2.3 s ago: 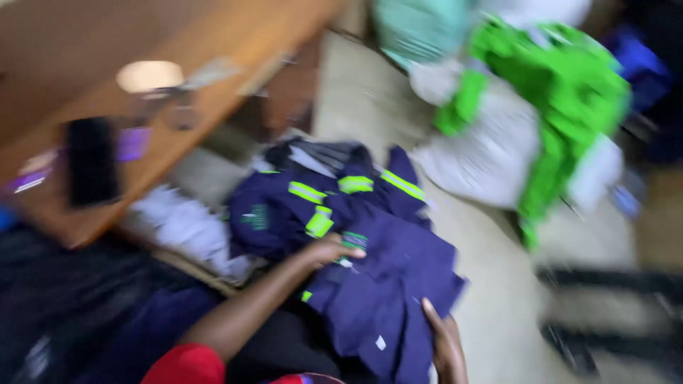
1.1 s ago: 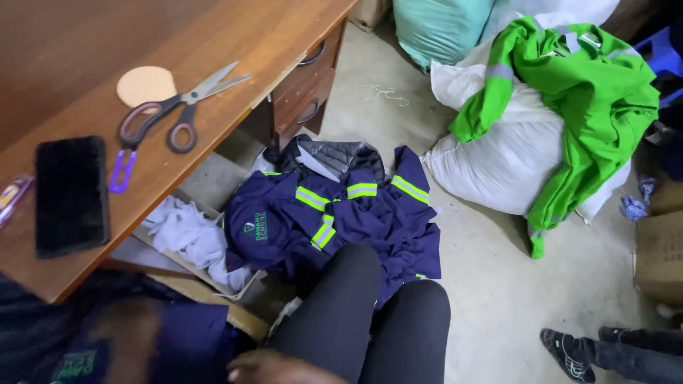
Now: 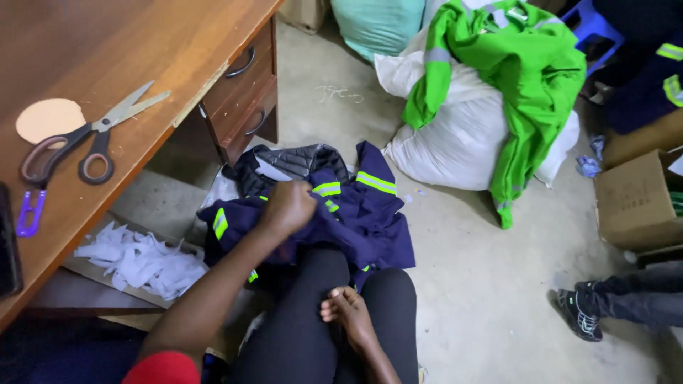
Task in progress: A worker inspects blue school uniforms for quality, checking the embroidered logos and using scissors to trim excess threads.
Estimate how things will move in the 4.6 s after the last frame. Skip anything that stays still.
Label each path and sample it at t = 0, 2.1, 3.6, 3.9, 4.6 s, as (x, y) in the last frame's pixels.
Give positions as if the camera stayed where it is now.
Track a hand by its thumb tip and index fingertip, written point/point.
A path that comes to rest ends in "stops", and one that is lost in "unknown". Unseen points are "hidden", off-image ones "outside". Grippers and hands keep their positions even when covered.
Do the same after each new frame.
navy uniform with embroidered logo: (272, 229) (339, 331) (348, 340) stops
purple thread snips: (31, 211) hidden outside outside outside
left hand: (302, 199)/(302, 203) (66, 205)/(68, 190) outside outside outside
right hand: (336, 292)/(332, 296) outside/(382, 365) outside outside/(376, 379) outside

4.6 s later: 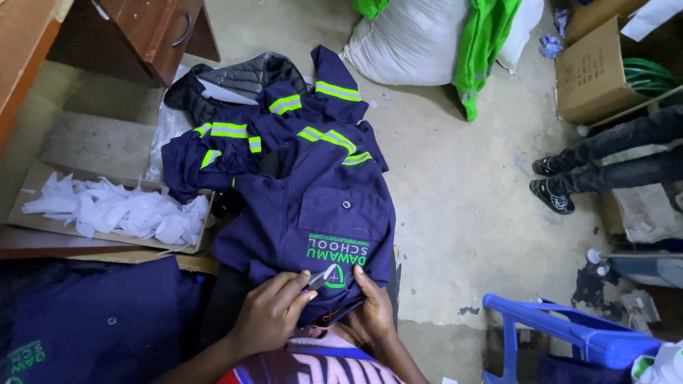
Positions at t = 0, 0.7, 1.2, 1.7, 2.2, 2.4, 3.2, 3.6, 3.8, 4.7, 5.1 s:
purple thread snips: (316, 282) (322, 283) (324, 283) (316, 274) (320, 273) (321, 272) (321, 270) (313, 267) (316, 266) stops
left hand: (312, 293)/(310, 274) (320, 296)/(317, 278) (319, 296)/(322, 281) (315, 285)/(311, 269) (319, 282)/(314, 267) (320, 283)/(315, 269) (320, 279)/(320, 268) (313, 279)/(309, 261) (315, 276)/(311, 261) (324, 285)/(320, 263) (324, 278)/(320, 260)
right hand: (356, 266)/(345, 256) (353, 269)/(353, 246) (353, 272)/(351, 253) (350, 276)/(339, 260) (349, 281)/(331, 265) (350, 284)/(339, 264) (353, 288)/(340, 262) (358, 290)/(340, 263) (358, 290)/(336, 266) (345, 283)/(343, 258) (340, 281)/(339, 258)

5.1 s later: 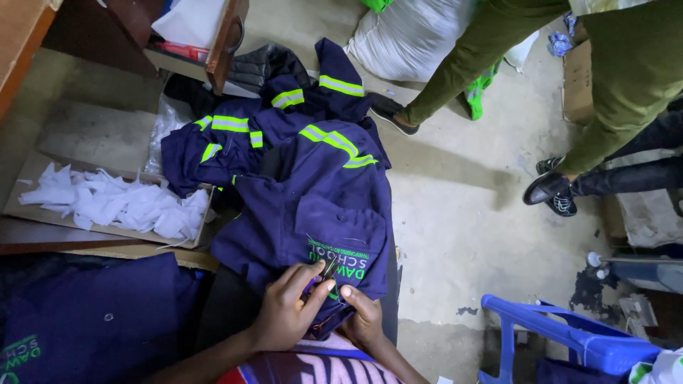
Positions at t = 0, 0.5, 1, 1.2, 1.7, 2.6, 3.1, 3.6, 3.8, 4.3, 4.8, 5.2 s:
navy uniform with embroidered logo: (317, 224) (315, 225) (315, 224) (315, 223) (317, 224) (315, 223) (313, 223) (314, 223) (312, 224) (313, 223) (329, 209) (324, 206)
purple thread snips: (323, 274) (329, 271) (320, 271) (321, 269) (322, 267) (330, 276) (328, 273) (328, 270) (330, 269) (333, 270) (339, 248) (336, 250)
left hand: (328, 285)/(324, 266) (331, 284)/(326, 265) (324, 283)/(317, 264) (324, 282)/(318, 264) (324, 278)/(322, 264) (334, 286)/(329, 266) (335, 283)/(329, 265) (333, 282)/(327, 262) (333, 280)/(329, 263) (334, 282)/(331, 262) (333, 251)/(347, 239) (328, 252)/(346, 241)
right hand: (344, 287)/(343, 263) (343, 287)/(338, 264) (346, 282)/(339, 259) (346, 283)/(336, 262) (348, 282)/(337, 261) (338, 282)/(342, 258) (332, 282)/(329, 267) (335, 282)/(342, 257) (334, 282)/(339, 259) (340, 280)/(346, 260) (373, 273)/(366, 248) (371, 273)/(366, 251)

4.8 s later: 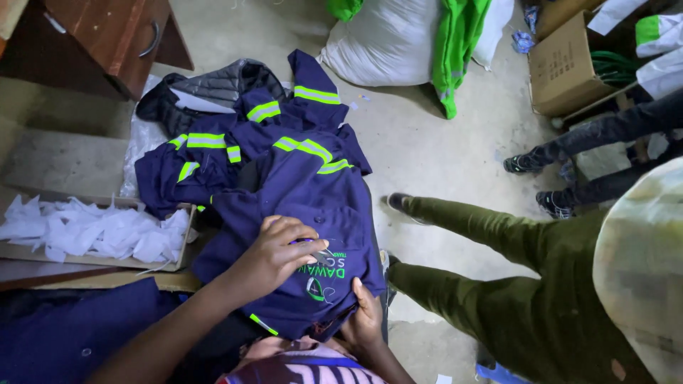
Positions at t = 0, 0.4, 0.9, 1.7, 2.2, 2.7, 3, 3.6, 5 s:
purple thread snips: (319, 256) (316, 259) (317, 258) (329, 255) (321, 263) (322, 261) (327, 267) (331, 261) (316, 282)
left hand: (313, 260)/(326, 247) (309, 261)/(325, 249) (316, 258)/(323, 254) (323, 258)/(332, 246) (315, 266)/(330, 255) (309, 261)/(332, 256) (323, 267)/(335, 262) (320, 256)/(335, 254) (311, 287)/(317, 270)
right hand: (356, 277)/(348, 254) (355, 278)/(349, 256) (354, 276)/(340, 261) (355, 275)/(342, 260) (355, 273)/(342, 256) (354, 275)/(352, 255) (357, 273)/(352, 255) (356, 271)/(351, 250) (374, 268)/(346, 257)

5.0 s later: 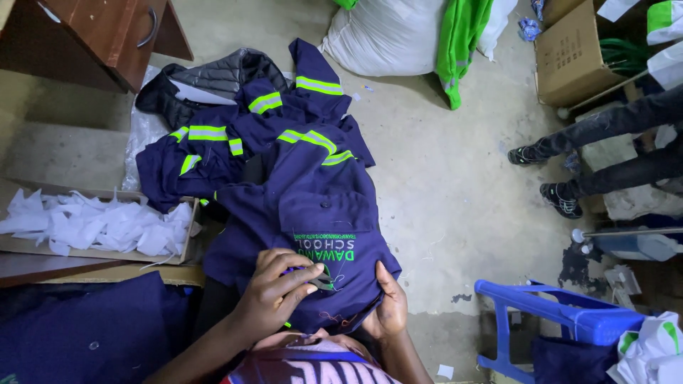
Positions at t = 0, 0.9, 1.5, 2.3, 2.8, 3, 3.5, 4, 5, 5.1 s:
purple thread snips: (319, 279) (305, 269) (330, 262) (332, 266) (332, 263) (333, 263) (329, 260) (328, 264) (300, 250) (304, 261)
left hand: (314, 284)/(320, 267) (307, 271)/(310, 254) (326, 265)/(331, 252) (327, 271)/(333, 254) (326, 266)/(330, 254) (328, 265)/(332, 253) (326, 266)/(331, 250) (327, 269)/(330, 250) (296, 243)/(305, 241) (309, 254)/(310, 250)

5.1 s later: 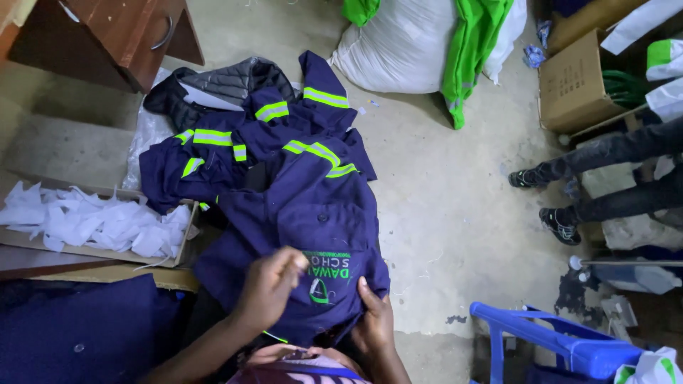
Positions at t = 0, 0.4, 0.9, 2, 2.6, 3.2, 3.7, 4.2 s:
navy uniform with embroidered logo: (303, 229) (304, 232) (305, 227) (318, 243) (293, 239) stops
purple thread snips: (302, 275) (318, 333) hidden (234, 240) (282, 296) (296, 285) (295, 279) (295, 278)
left hand: (308, 269)/(309, 264) (340, 355)/(349, 368) (308, 268)/(335, 256) (243, 242)/(237, 220) (293, 301)/(288, 275) (302, 299)/(297, 277) stops
right hand: (363, 279)/(359, 262) (381, 277)/(363, 269) (380, 283)/(356, 268) (361, 297)/(361, 281) (347, 277)/(332, 267) (356, 280)/(333, 268) (353, 281)/(335, 270) (356, 283)/(339, 269)

